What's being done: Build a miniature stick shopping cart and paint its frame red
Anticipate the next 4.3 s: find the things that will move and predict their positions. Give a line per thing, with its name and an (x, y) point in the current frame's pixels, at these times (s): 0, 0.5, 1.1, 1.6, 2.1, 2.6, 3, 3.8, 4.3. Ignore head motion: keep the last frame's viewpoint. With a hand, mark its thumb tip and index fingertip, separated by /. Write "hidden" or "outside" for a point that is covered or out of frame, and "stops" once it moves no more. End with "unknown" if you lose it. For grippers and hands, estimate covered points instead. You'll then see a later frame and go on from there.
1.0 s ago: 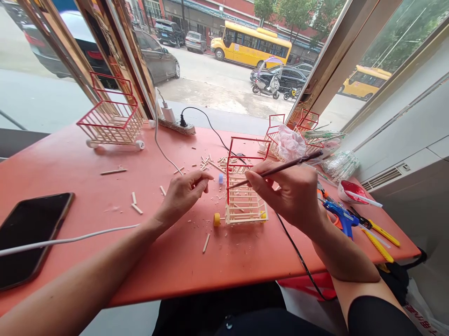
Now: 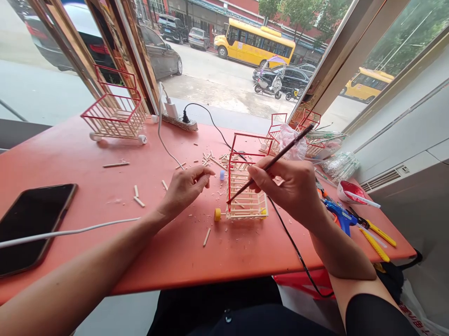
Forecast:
right hand: (247, 168)/(251, 182) (247, 162)/(251, 180) (256, 166)/(256, 182) (258, 165)/(257, 182) (258, 167)/(257, 183) (253, 178)/(253, 191) (252, 178)/(253, 192) (256, 176)/(257, 189) (253, 170)/(256, 184)

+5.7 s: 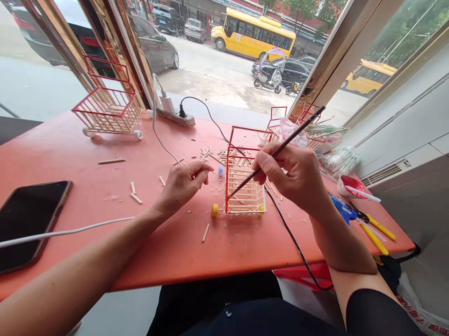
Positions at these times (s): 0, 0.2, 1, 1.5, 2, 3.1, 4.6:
thin dark paintbrush: (276, 153) (274, 160) (274, 162) (271, 162) (277, 162) (280, 182) (302, 178)
right hand: (255, 155)/(257, 173) (254, 163)/(256, 179) (251, 169)/(254, 185) (249, 168)/(255, 183) (250, 169)/(256, 184) (275, 174)/(269, 189) (292, 173)/(286, 185)

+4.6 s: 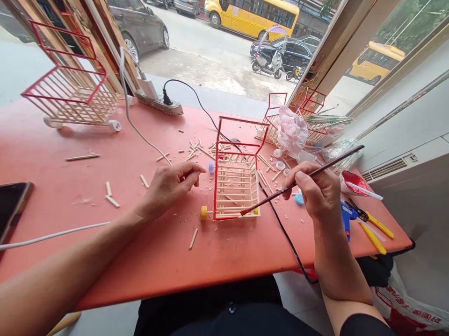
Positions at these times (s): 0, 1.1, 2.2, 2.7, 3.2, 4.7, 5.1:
thin dark paintbrush: (302, 179) (311, 179) (319, 178) (314, 180) (310, 180) (349, 191) (355, 201)
right hand: (291, 173)/(284, 188) (298, 171)/(291, 186) (304, 168)/(299, 185) (301, 170)/(295, 186) (298, 170)/(294, 187) (321, 183)/(306, 198) (318, 191)/(306, 207)

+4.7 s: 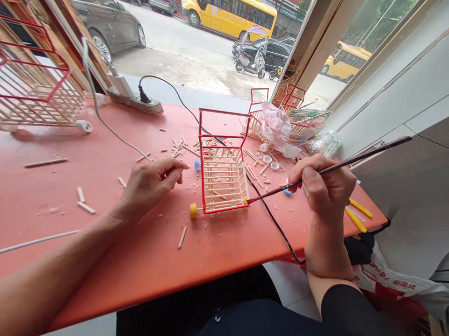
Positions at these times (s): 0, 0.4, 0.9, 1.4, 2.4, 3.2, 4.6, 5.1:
thin dark paintbrush: (326, 171) (332, 179) (325, 167) (323, 167) (307, 151) (290, 152) (297, 148) (301, 146)
right hand: (301, 166)/(289, 183) (299, 173)/(290, 191) (273, 180)/(275, 192) (275, 180)/(273, 192) (278, 157)/(274, 167) (274, 152)/(273, 166) (281, 143)/(277, 154) (284, 142)/(278, 149)

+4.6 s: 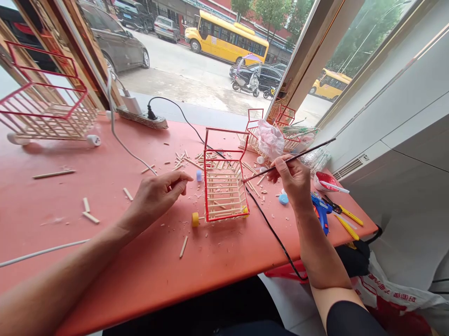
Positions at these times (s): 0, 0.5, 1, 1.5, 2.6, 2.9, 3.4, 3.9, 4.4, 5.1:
thin dark paintbrush: (289, 161) (292, 159) (294, 160) (292, 163) (287, 160) (288, 159) (290, 160) (295, 147) (258, 128) (255, 125)
right hand: (275, 157)/(272, 166) (277, 156)/(273, 162) (279, 157)/(275, 166) (277, 163)/(274, 170) (275, 155)/(274, 165) (277, 155)/(274, 165) (277, 155)/(274, 163) (261, 154)/(261, 160) (239, 145)/(242, 153) (238, 144)/(241, 152)

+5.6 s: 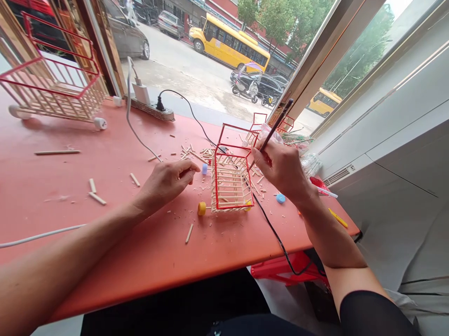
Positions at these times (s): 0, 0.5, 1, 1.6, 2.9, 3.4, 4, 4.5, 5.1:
thin dark paintbrush: (271, 134) (272, 131) (273, 125) (274, 140) (274, 143) (285, 149) (282, 156) (289, 172) (284, 166)
right hand: (253, 150)/(258, 160) (253, 148)/(258, 159) (254, 138)/(255, 145) (259, 156)/(273, 169) (260, 162)/(272, 176) (264, 167)/(266, 178) (263, 173)/(266, 183) (281, 167)/(278, 176) (277, 161)/(272, 170)

